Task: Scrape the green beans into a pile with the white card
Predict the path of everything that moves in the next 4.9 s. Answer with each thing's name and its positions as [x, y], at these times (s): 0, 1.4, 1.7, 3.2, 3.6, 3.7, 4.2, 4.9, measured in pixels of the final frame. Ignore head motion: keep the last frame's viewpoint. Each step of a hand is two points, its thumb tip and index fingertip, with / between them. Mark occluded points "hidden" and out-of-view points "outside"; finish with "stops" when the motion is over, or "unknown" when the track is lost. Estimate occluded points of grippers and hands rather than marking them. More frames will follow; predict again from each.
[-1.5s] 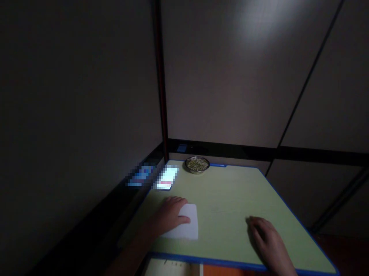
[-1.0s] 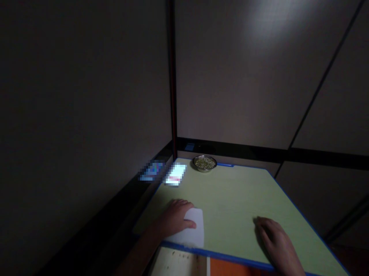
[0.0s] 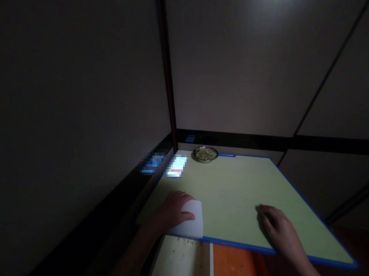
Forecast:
white plastic scraper card: [189, 220] [220, 212] [226, 207] hidden hidden [259, 185] [241, 160] [239, 163]
round metal dish of beans: [205, 154] [205, 154] [205, 154] [208, 159] [213, 161] [215, 163] [217, 166] [220, 166]
left hand: [191, 220]/[194, 205] [215, 206]/[215, 206] [209, 180]/[210, 185] [203, 159]/[201, 161] [207, 161]/[206, 162] [207, 162]/[207, 162] [210, 164]/[210, 161] [213, 162]/[213, 160]
right hand: [262, 216]/[258, 213] [239, 206]/[237, 193] [238, 199]/[239, 204] unknown

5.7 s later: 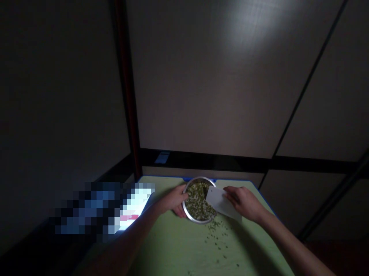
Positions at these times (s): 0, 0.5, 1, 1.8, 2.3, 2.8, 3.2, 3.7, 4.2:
white plastic scraper card: [223, 202] [223, 202] [219, 202] [219, 202] [220, 203] [220, 204] [221, 205] [226, 206] [248, 203]
right hand: [227, 195]/[223, 195] [227, 196]/[224, 195] [226, 197]/[223, 198] [224, 197]/[223, 200] [225, 198]/[223, 201] [226, 199]/[223, 200] [227, 201]/[225, 203] [233, 201]/[231, 204] [256, 197]/[251, 193]

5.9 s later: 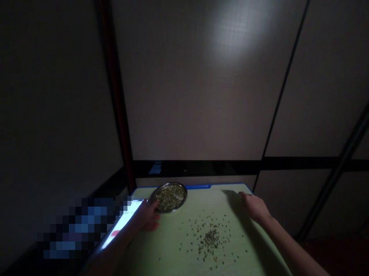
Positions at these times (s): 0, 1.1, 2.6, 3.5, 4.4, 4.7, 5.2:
white plastic scraper card: hidden [199, 205] [171, 274] [200, 241] [216, 242] [219, 213] [217, 216]
loose green beans: [210, 239] [210, 239] [208, 251] [208, 270] [214, 268] [212, 245] [213, 240]
left hand: [159, 199]/[154, 201] [119, 247]/[120, 243] [113, 250]/[117, 243] [118, 248]/[122, 239] unknown
right hand: [247, 203]/[240, 196] [210, 210]/[200, 207] [185, 263]/[172, 273] [210, 232]/[202, 237] [228, 236]/[218, 235] [231, 216]/[225, 214] [230, 219]/[224, 220]

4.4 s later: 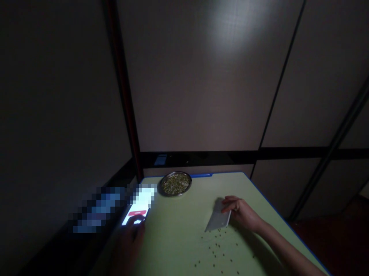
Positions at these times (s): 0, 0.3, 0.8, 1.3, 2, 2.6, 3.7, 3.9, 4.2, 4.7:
white plastic scraper card: [219, 217] [221, 195] [219, 198] [231, 203] [278, 229] [234, 214] [258, 241] [242, 236] [266, 243] [272, 265]
loose green beans: [218, 236] [216, 219] [216, 216] [215, 219] [216, 218] [216, 219] [218, 221] stops
right hand: [229, 211]/[221, 212] [231, 196]/[226, 195] [230, 199]/[225, 201] [240, 207]/[237, 210] [276, 220]/[269, 207] [236, 217]/[232, 202] [260, 243]/[257, 212] [244, 241]/[242, 207] [271, 241]/[267, 210] [282, 261]/[277, 227]

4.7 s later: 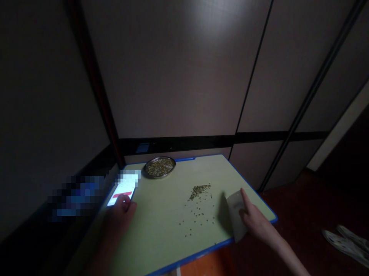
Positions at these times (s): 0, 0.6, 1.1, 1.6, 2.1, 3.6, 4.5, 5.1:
white plastic scraper card: [238, 215] [236, 218] [224, 224] [232, 206] [193, 234] [207, 195] [214, 188] [196, 181]
loose green beans: [199, 192] [199, 192] [199, 192] [199, 192] [199, 192] [197, 206] [198, 195] [196, 194]
right hand: [244, 211]/[244, 191] [242, 215]/[248, 195] [228, 223]/[242, 204] [237, 202]/[235, 198] [207, 229]/[199, 228] [211, 184]/[209, 179] [218, 179]/[214, 176] [203, 184]/[197, 185]

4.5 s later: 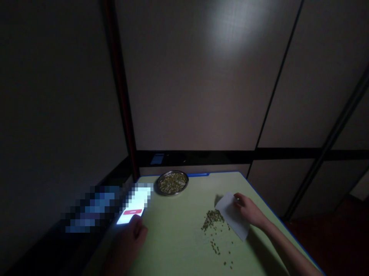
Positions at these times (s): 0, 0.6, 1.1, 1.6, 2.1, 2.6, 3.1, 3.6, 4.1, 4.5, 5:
white plastic scraper card: [233, 215] [212, 204] [213, 225] [212, 224] [234, 202] [219, 222] [209, 221] [229, 218] [252, 242] [249, 239] [246, 236]
loose green beans: [213, 220] [211, 221] [211, 236] [213, 235] [216, 230] [215, 235] [214, 237] [217, 237] [216, 235] stops
right hand: [237, 204]/[232, 199] [220, 210]/[213, 210] [233, 234]/[216, 230] [219, 225]/[209, 228] [242, 208]/[237, 208] [232, 232]/[226, 231] [216, 223]/[209, 224] [242, 220]/[233, 219] [255, 231]/[248, 224] [250, 225]/[247, 224] [246, 223]/[242, 220]

